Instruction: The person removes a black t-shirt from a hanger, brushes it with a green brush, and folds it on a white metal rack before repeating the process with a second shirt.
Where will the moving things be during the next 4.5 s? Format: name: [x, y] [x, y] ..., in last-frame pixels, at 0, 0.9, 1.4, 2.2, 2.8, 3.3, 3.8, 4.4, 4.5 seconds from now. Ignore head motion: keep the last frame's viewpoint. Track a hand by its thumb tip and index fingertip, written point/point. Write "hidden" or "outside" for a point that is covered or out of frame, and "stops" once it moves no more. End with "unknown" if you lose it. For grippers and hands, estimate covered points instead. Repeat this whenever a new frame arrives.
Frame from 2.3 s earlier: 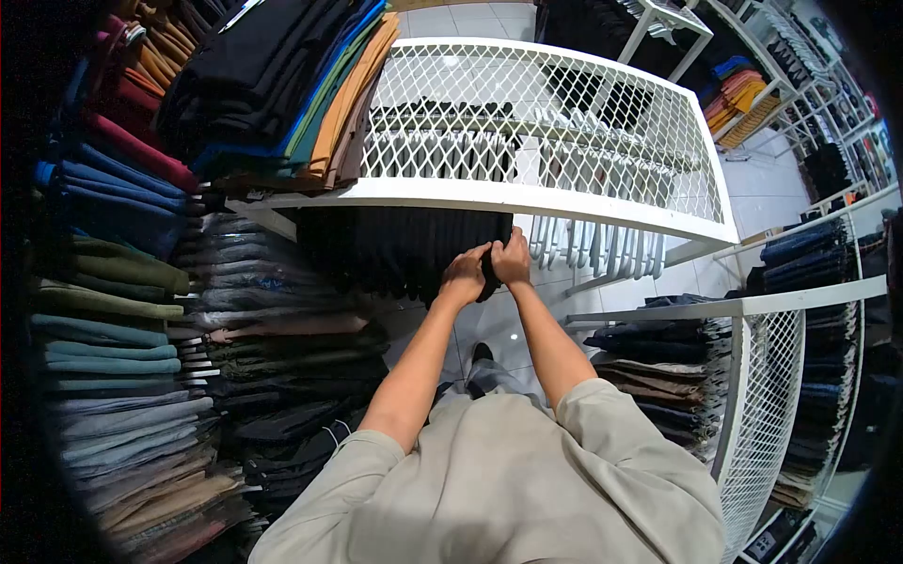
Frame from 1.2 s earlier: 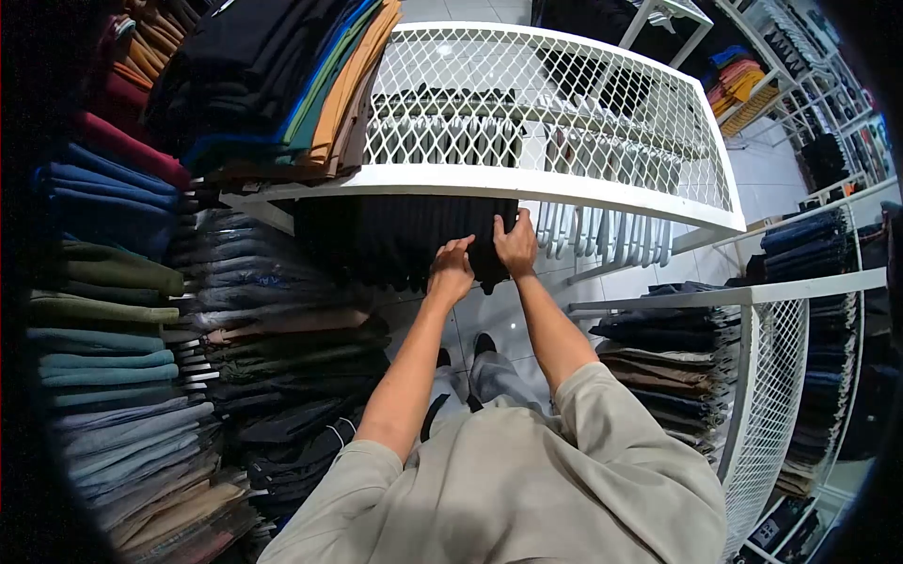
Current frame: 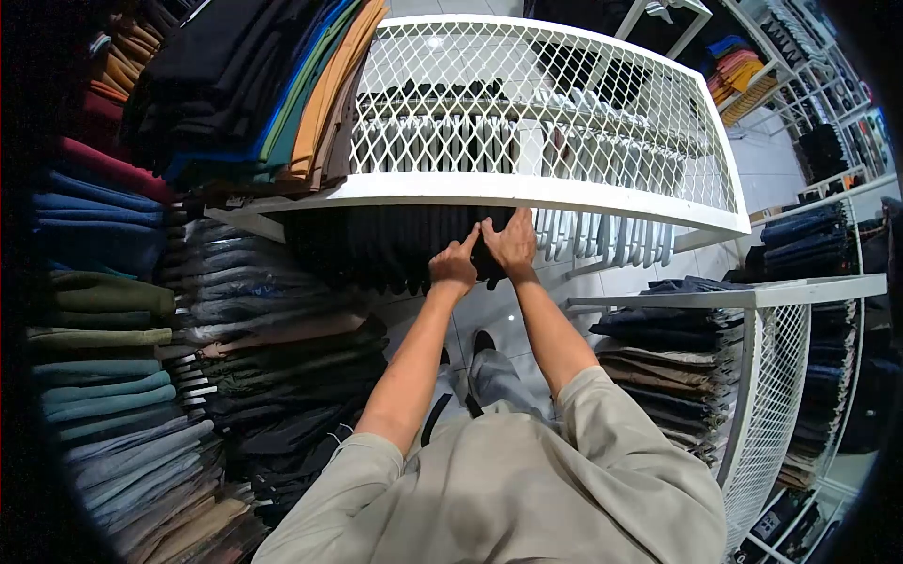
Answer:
black printed t-shirt: [499, 247] [501, 244] [517, 248] [524, 351] [606, 531] outside [665, 563] [619, 538] [612, 536]
white hanger with red logo: hidden hidden hidden [555, 318] [653, 518] outside [688, 538] [623, 527] [621, 526]
green brush: hidden hidden hidden outside outside outside outside [661, 547] [661, 532]
left hand: [466, 257]/[477, 228] [461, 260]/[470, 217] [492, 257]/[505, 224] [516, 318]/[521, 283] [643, 533]/[665, 529] outside/[690, 560] [684, 548]/[682, 537] [618, 523]/[636, 527] [605, 521]/[634, 527]
right hand: [486, 217]/[519, 204] [494, 210]/[525, 204] [527, 214]/[540, 209] [551, 372]/[562, 367] [635, 541]/[652, 546] outside outside [651, 555]/[684, 559] [646, 540]/[682, 545]

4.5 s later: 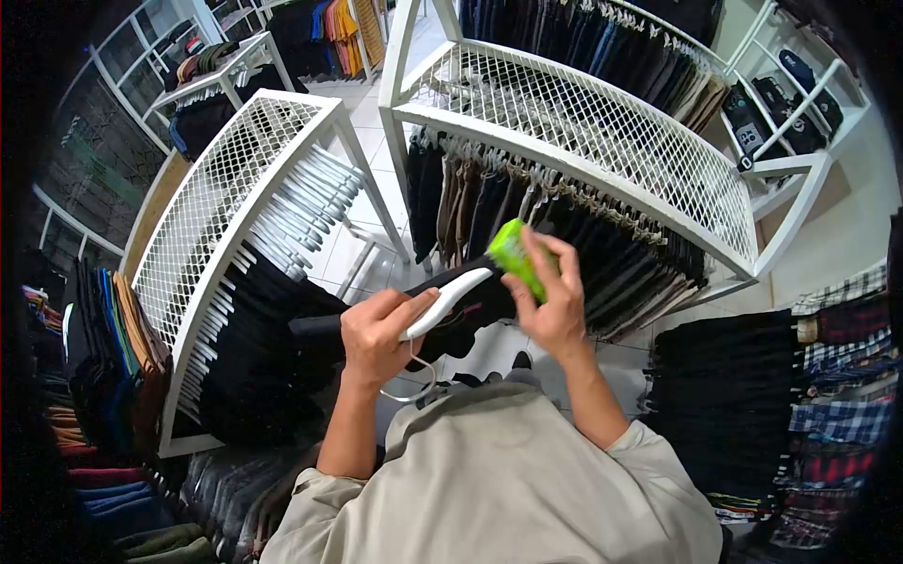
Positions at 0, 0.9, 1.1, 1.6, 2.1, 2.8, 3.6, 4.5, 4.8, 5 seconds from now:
black printed t-shirt: [451, 317] [393, 306] [402, 305] [441, 318] [437, 324] [408, 320] [404, 349] [392, 312] [413, 344] [417, 343]
white hanger with red logo: [435, 303] [421, 319] [417, 320] [375, 300] [373, 305] [372, 312] [403, 335] [413, 324] [397, 321] [397, 264]
green brush: [518, 257] [490, 269] [561, 232] [561, 252] [569, 251] [493, 249] [474, 262] [515, 256] [511, 277] [480, 298]
left hand: [422, 319]/[432, 289] [396, 331]/[412, 321] [390, 336]/[407, 323] [389, 304]/[384, 303] [386, 307]/[379, 311] [392, 323]/[379, 314] [385, 350]/[397, 324] [390, 333]/[407, 317] [402, 331]/[385, 314] [399, 280]/[387, 239]
right hand: [508, 278]/[525, 229] [485, 292]/[487, 242] [554, 240]/[567, 207] [542, 259]/[578, 237] [548, 257]/[594, 231] [483, 266]/[503, 222] [470, 281]/[478, 232] [507, 274]/[515, 236] [511, 288]/[503, 250] [475, 356]/[460, 281]

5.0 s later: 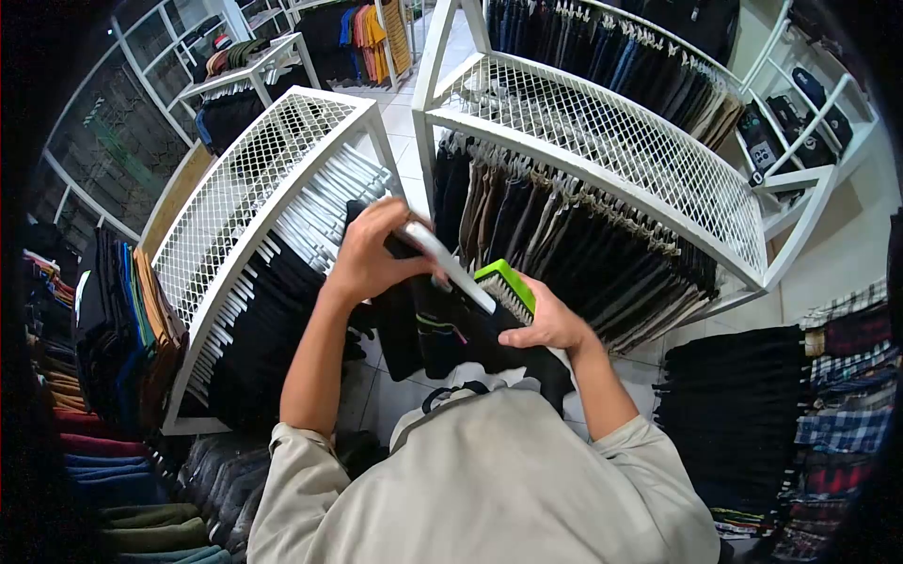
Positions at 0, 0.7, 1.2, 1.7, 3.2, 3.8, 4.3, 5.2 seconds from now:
black printed t-shirt: [444, 327] [415, 298] [429, 298] [437, 305] [443, 321] [444, 327] [457, 308] [641, 290]
white hanger with red logo: [430, 251] [393, 249] [379, 283] [416, 298] [383, 278] [390, 283] [416, 275] [639, 237]
green brush: [505, 290] [468, 229] [496, 231] [531, 217] [581, 236] [562, 250] [572, 261] [740, 268]
left hand: [432, 265]/[425, 225] [397, 246]/[406, 262] [401, 289]/[399, 267] [403, 309]/[417, 276] [393, 283]/[395, 298] [398, 282]/[393, 307] [428, 276]/[423, 294] [652, 250]/[634, 254]
right hand: [499, 343]/[487, 273] [455, 243]/[483, 189] [481, 248]/[515, 194] [516, 233]/[539, 189] [561, 244]/[596, 221] [543, 263]/[580, 226] [554, 273]/[598, 238] [742, 265]/[759, 261]

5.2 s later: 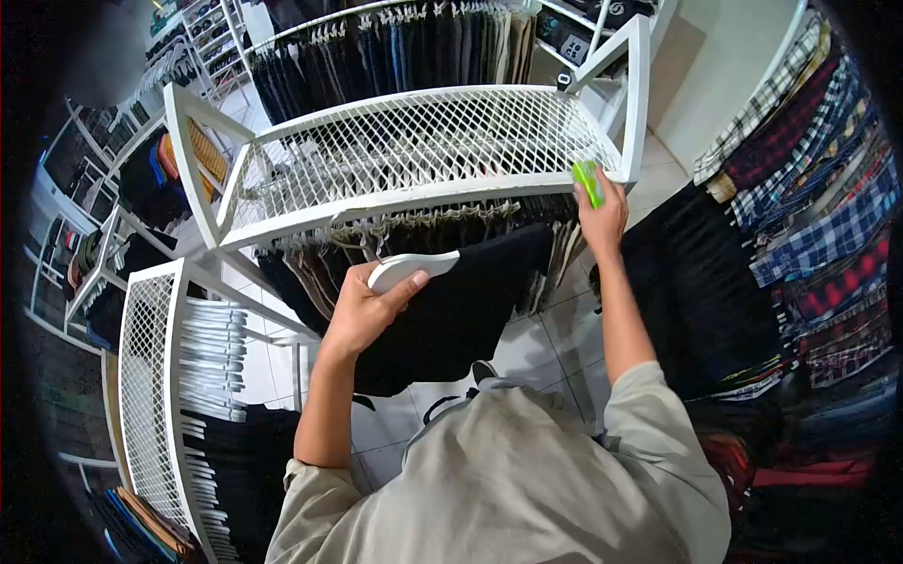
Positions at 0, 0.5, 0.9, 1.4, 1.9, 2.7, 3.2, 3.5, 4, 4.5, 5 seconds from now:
black printed t-shirt: [444, 317] [462, 299] [343, 357] [289, 436] [330, 376] [387, 231] [394, 104] [403, 146] stops
white hanger with red logo: [409, 268] [434, 255] [297, 290] [238, 348] [298, 296] [389, 120] [385, 8] [392, 60] [402, 74] [405, 87] hidden
green brush: [587, 182] [568, 150] [585, 154] stops
left hand: [427, 275]/[420, 283] [460, 273]/[446, 262] [308, 293]/[264, 275] [246, 368]/[230, 344] [283, 330]/[278, 312] [306, 194]/[272, 196] [334, 32]/[310, 49] [353, 84]/[333, 94] [356, 79]/[340, 94] [349, 75]/[344, 85] [347, 76]/[341, 84]
right hand: [580, 185]/[599, 167] [548, 154]/[562, 137] [382, 330]/[389, 316] [313, 355]/[311, 330] [395, 288]/[396, 268] [490, 173]/[518, 160] [441, 17]/[461, 23] [424, 65]/[439, 72] [398, 52]/[403, 49] [387, 75]/[384, 68] [390, 101]/[383, 103]

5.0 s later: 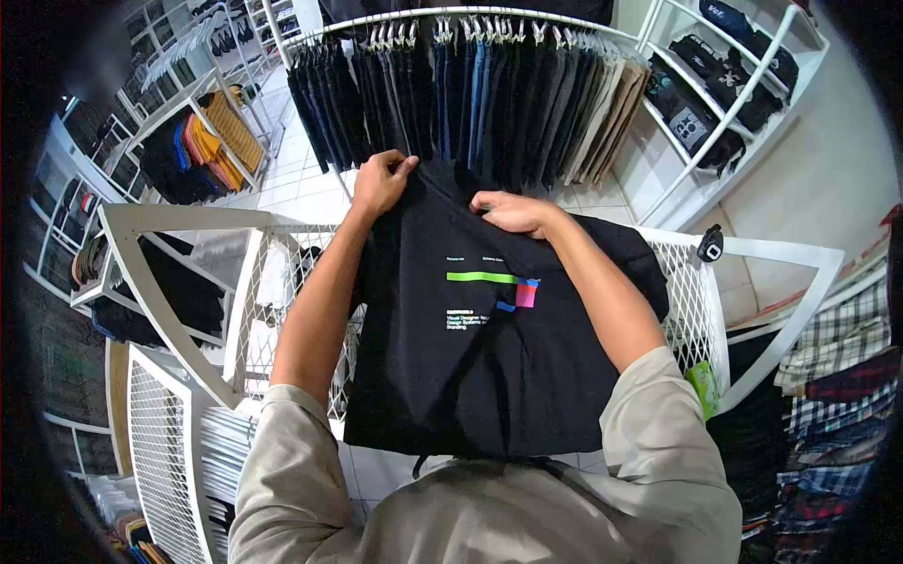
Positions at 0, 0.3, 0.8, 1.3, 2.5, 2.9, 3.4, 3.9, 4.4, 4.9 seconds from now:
black printed t-shirt: [483, 317] [483, 318] [494, 320] [492, 332] [482, 375] [484, 366] [488, 390] [488, 386] [484, 358] [490, 349]
left hand: [417, 159]/[404, 165] [411, 164]/[398, 169] [470, 372]/[443, 352] [473, 398]/[447, 385] [426, 500]/[421, 486] [441, 532]/[436, 520] [456, 519]/[455, 511] [389, 508]/[392, 498] [386, 376]/[375, 360] [395, 448]/[407, 438]
right hand: [481, 228]/[468, 222] [486, 249]/[470, 251] [591, 250]/[604, 239] [547, 251]/[559, 247] [530, 462]/[541, 460] [486, 466]/[497, 464] [533, 535]/[536, 524] [517, 521]/[527, 505] [552, 397]/[586, 376] [437, 461]/[454, 465]

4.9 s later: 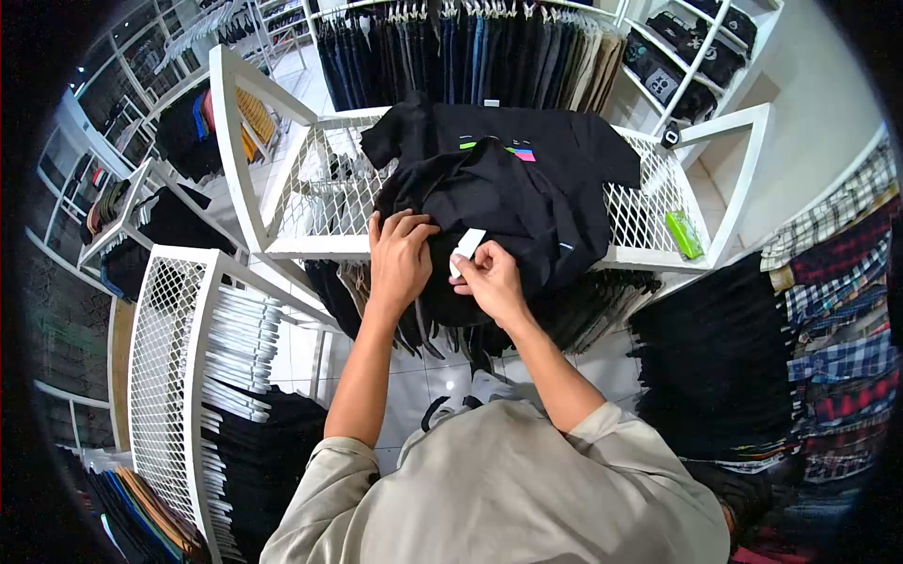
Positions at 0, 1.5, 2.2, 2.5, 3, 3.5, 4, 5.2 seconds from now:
black printed t-shirt: [497, 197] [491, 202] [491, 202] [491, 202] [491, 202] [491, 202] [491, 202] [486, 230]
white hanger with red logo: [466, 251] [288, 386] [258, 430] [272, 433] [251, 429] [235, 413] hidden hidden
left hand: [420, 241]/[431, 229] [281, 400]/[279, 386] [282, 443]/[260, 432] [290, 444]/[275, 434] [262, 445]/[261, 434] [241, 437]/[249, 426] [306, 426]/[312, 411] [420, 107]/[396, 108]
right hand: [456, 256]/[471, 267] [389, 366]/[380, 357] [328, 429]/[316, 417] [327, 441]/[315, 429] [269, 433]/[261, 420] [251, 419]/[252, 420] [343, 416]/[331, 400] [544, 115]/[556, 125]

